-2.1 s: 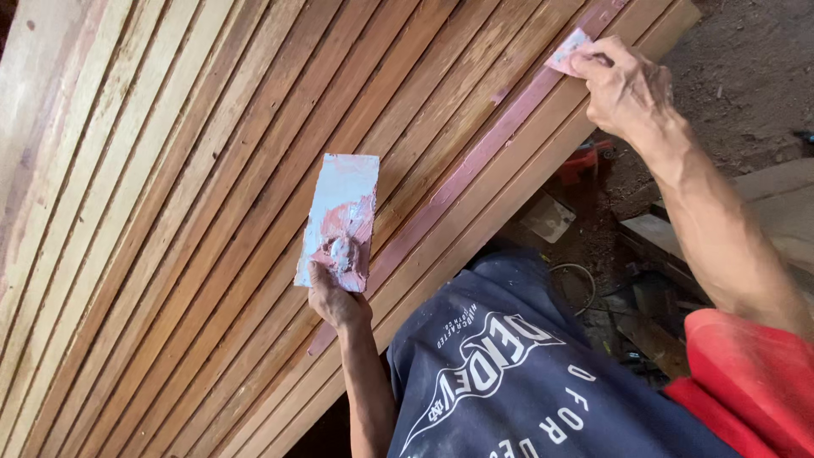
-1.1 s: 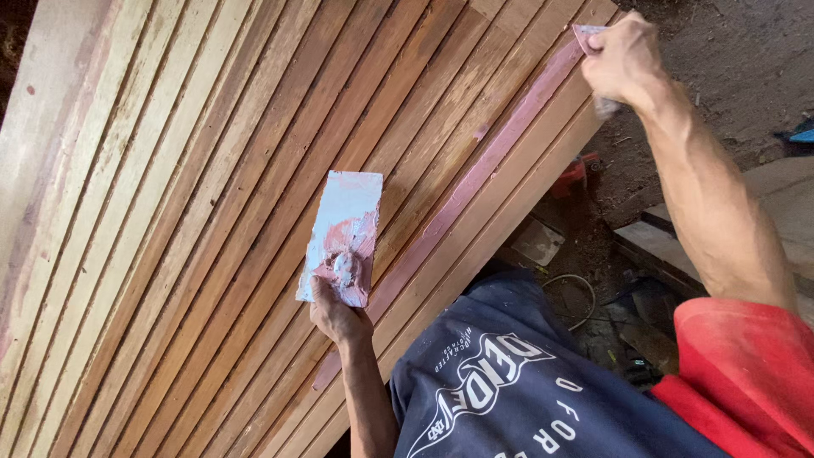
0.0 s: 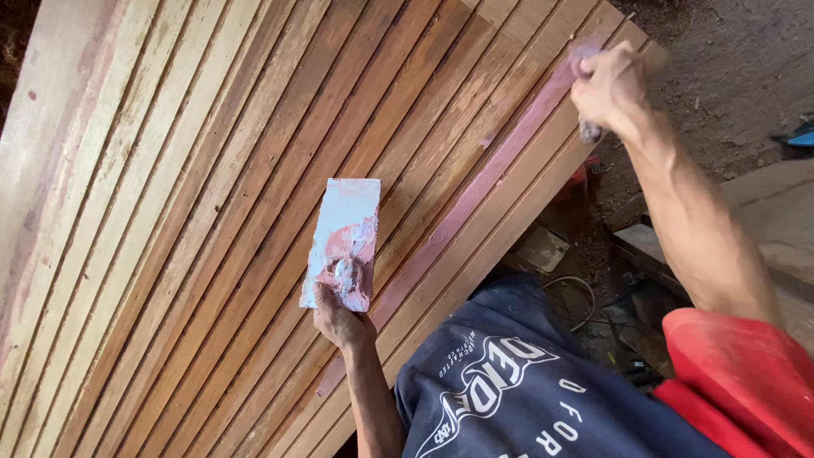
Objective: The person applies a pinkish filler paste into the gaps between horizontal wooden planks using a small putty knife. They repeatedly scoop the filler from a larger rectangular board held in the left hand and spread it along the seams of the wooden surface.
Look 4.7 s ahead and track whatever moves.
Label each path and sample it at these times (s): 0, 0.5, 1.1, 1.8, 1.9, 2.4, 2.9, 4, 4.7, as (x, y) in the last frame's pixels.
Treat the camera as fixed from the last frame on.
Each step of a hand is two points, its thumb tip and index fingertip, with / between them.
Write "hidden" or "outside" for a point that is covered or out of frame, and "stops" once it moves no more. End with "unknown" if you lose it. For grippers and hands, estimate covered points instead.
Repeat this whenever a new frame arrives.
light blue rectangular filler board: (342, 243) (336, 247) (343, 246) (335, 257) (333, 256) (336, 263) (324, 276) (244, 409) (201, 453)
small putty knife: (585, 64) (591, 90) (617, 86) (586, 91) (604, 59) (507, 178) (505, 171) (281, 413) outside
left hand: (313, 286)/(325, 266) (308, 293)/(320, 272) (312, 292)/(323, 271) (307, 303)/(318, 280) (305, 303)/(316, 279) (311, 312)/(322, 288) (298, 328)/(307, 302) (248, 446)/(266, 420) outside
right hand: (591, 87)/(588, 85) (593, 107)/(583, 94) (640, 105)/(626, 95) (604, 102)/(594, 92) (608, 79)/(600, 73) (514, 185)/(508, 175) (509, 199)/(507, 187) (301, 414)/(288, 424) outside

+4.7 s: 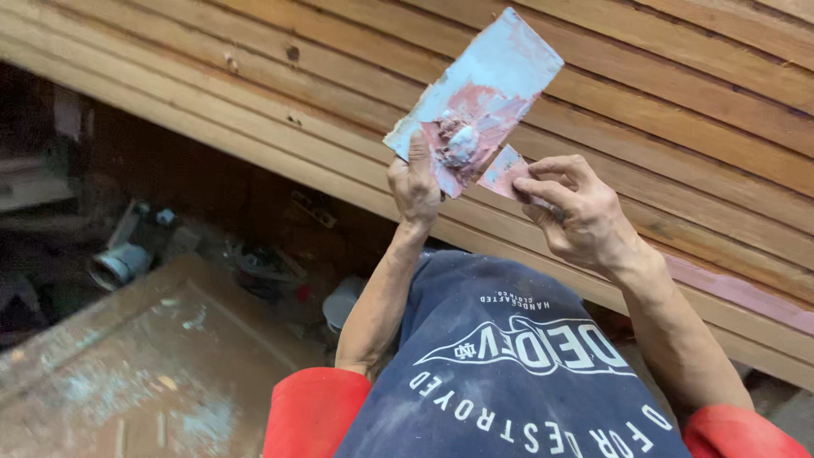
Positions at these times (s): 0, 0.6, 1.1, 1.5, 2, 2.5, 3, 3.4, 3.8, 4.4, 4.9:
light blue rectangular filler board: (477, 102) (375, 114) (369, 152) (356, 59) (330, 52) (325, 36) (325, 44) (329, 39) (329, 44) (331, 47) (332, 50)
small putty knife: (511, 176) (358, 120) (395, 171) (445, 240) (394, 234) (425, 240) (396, 223) (401, 237) (374, 207) (386, 166) (410, 172)
left hand: (414, 136)/(433, 125) (327, 89)/(343, 108) (319, 123)/(338, 136) (272, 51)/(308, 49) (262, 13)/(295, 26) outside/(293, 14) (259, 4)/(295, 19) (261, 2)/(297, 20) (265, 7)/(298, 20) (269, 13)/(296, 25) (269, 16)/(295, 28)
right hand: (524, 205)/(517, 185) (395, 152)/(365, 123) (412, 197)/(406, 168) (433, 257)/(449, 245) (379, 234)/(390, 238) (409, 245)/(421, 243) (372, 234)/(386, 227) (383, 248)/(393, 241) (364, 217)/(368, 207) (378, 186)/(382, 170) (400, 194)/(407, 183)

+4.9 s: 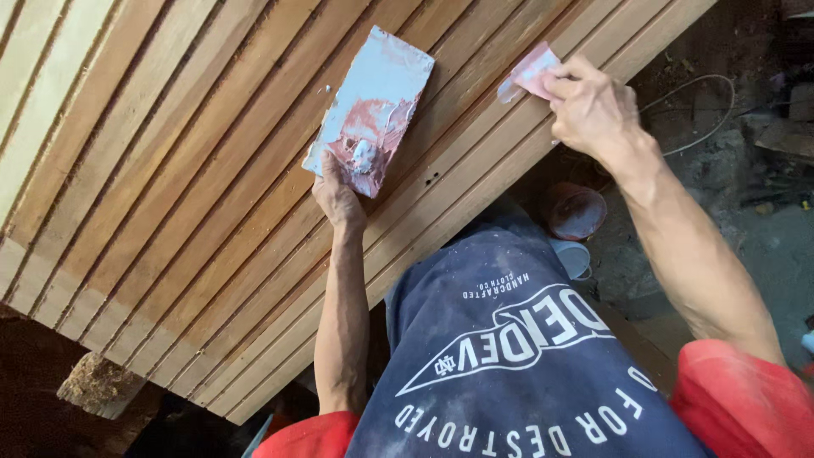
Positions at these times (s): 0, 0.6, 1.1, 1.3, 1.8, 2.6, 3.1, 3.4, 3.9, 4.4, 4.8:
small putty knife: (539, 73) (575, 45) outside outside outside outside (503, 106) (491, 117) (470, 133) (521, 105) (549, 62)
right hand: (557, 95)/(549, 82) (596, 60)/(585, 52) (632, 22)/(624, 11) (651, 9)/(644, 2) outside outside (516, 134)/(506, 117) (505, 140)/(496, 128) (487, 157)/(475, 143) (535, 122)/(523, 109) (565, 91)/(556, 79)

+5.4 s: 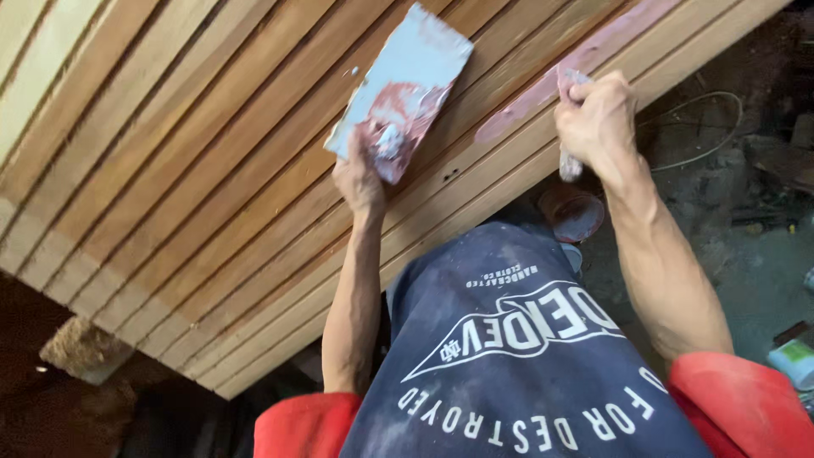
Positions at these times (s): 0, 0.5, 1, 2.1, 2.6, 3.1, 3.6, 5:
light blue rectangular filler board: (401, 93) (405, 99) (407, 95) (405, 91) (391, 93) (393, 83) (316, 175) (321, 167)
small putty knife: (572, 87) (481, 149) (476, 162) (485, 156) (605, 70) (537, 99) (532, 195) (471, 186)
left hand: (353, 135)/(370, 136) (360, 132)/(374, 123) (362, 134)/(376, 124) (357, 134)/(369, 123) (347, 132)/(355, 119) (345, 125)/(351, 114) (276, 215)/(287, 191) (281, 211)/(293, 192)
right hand: (566, 107)/(572, 95) (491, 179)/(485, 161) (482, 187)/(476, 172) (499, 177)/(490, 169) (617, 87)/(606, 78) (536, 111)/(534, 116) (523, 211)/(535, 198) (470, 208)/(469, 189)

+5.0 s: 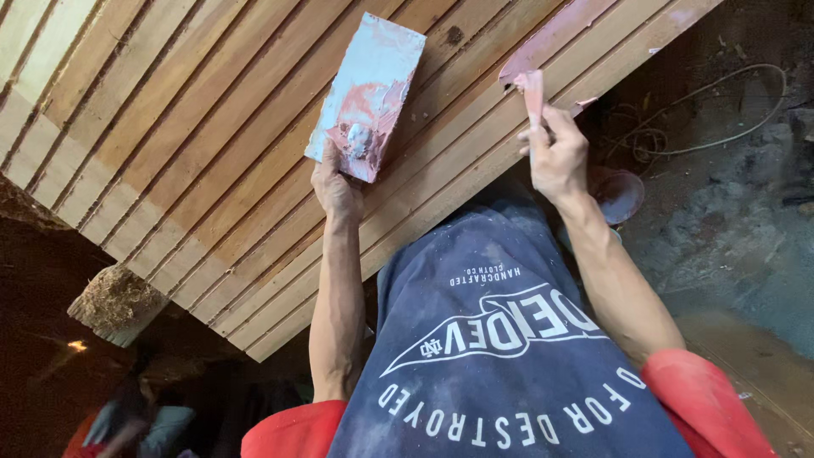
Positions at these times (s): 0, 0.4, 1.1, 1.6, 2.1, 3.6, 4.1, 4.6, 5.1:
small putty knife: (533, 99) (491, 115) (493, 101) (497, 112) (508, 82) (559, 82) (492, 97) (508, 88) (523, 80)
right hand: (532, 124)/(530, 105) (488, 139)/(491, 113) (490, 132)/(494, 110) (500, 128)/(497, 115) (524, 110)/(515, 100) (582, 89)/(569, 73) (513, 142)/(497, 103) (503, 124)/(508, 103) (509, 104)/(518, 93)

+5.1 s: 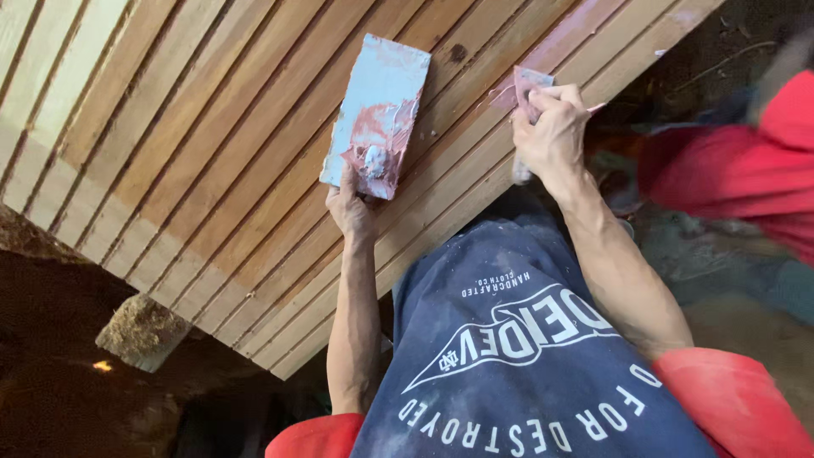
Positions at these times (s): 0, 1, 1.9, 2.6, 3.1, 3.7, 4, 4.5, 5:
light blue rectangular filler board: (376, 116) (381, 113) (380, 112) (383, 116) (383, 117) (378, 115) (363, 123) (250, 180) (305, 191)
small putty knife: (532, 90) (540, 44) (541, 109) (527, 112) (554, 120) (532, 172) (395, 173) (377, 189) (361, 221)
left hand: (345, 164)/(351, 152) (348, 164)/(355, 153) (349, 163)/(352, 153) (354, 162)/(360, 152) (353, 163)/(358, 152) (341, 179)/(363, 157) (326, 193)/(350, 159) (236, 263)/(282, 221) (279, 254)/(322, 226)
right hand: (520, 115)/(528, 104) (568, 57)/(555, 51) (565, 130)/(538, 119) (544, 131)/(527, 122) (582, 120)/(570, 118) (547, 188)/(531, 167) (429, 184)/(407, 178) (407, 195)/(379, 196) (402, 211)/(367, 224)

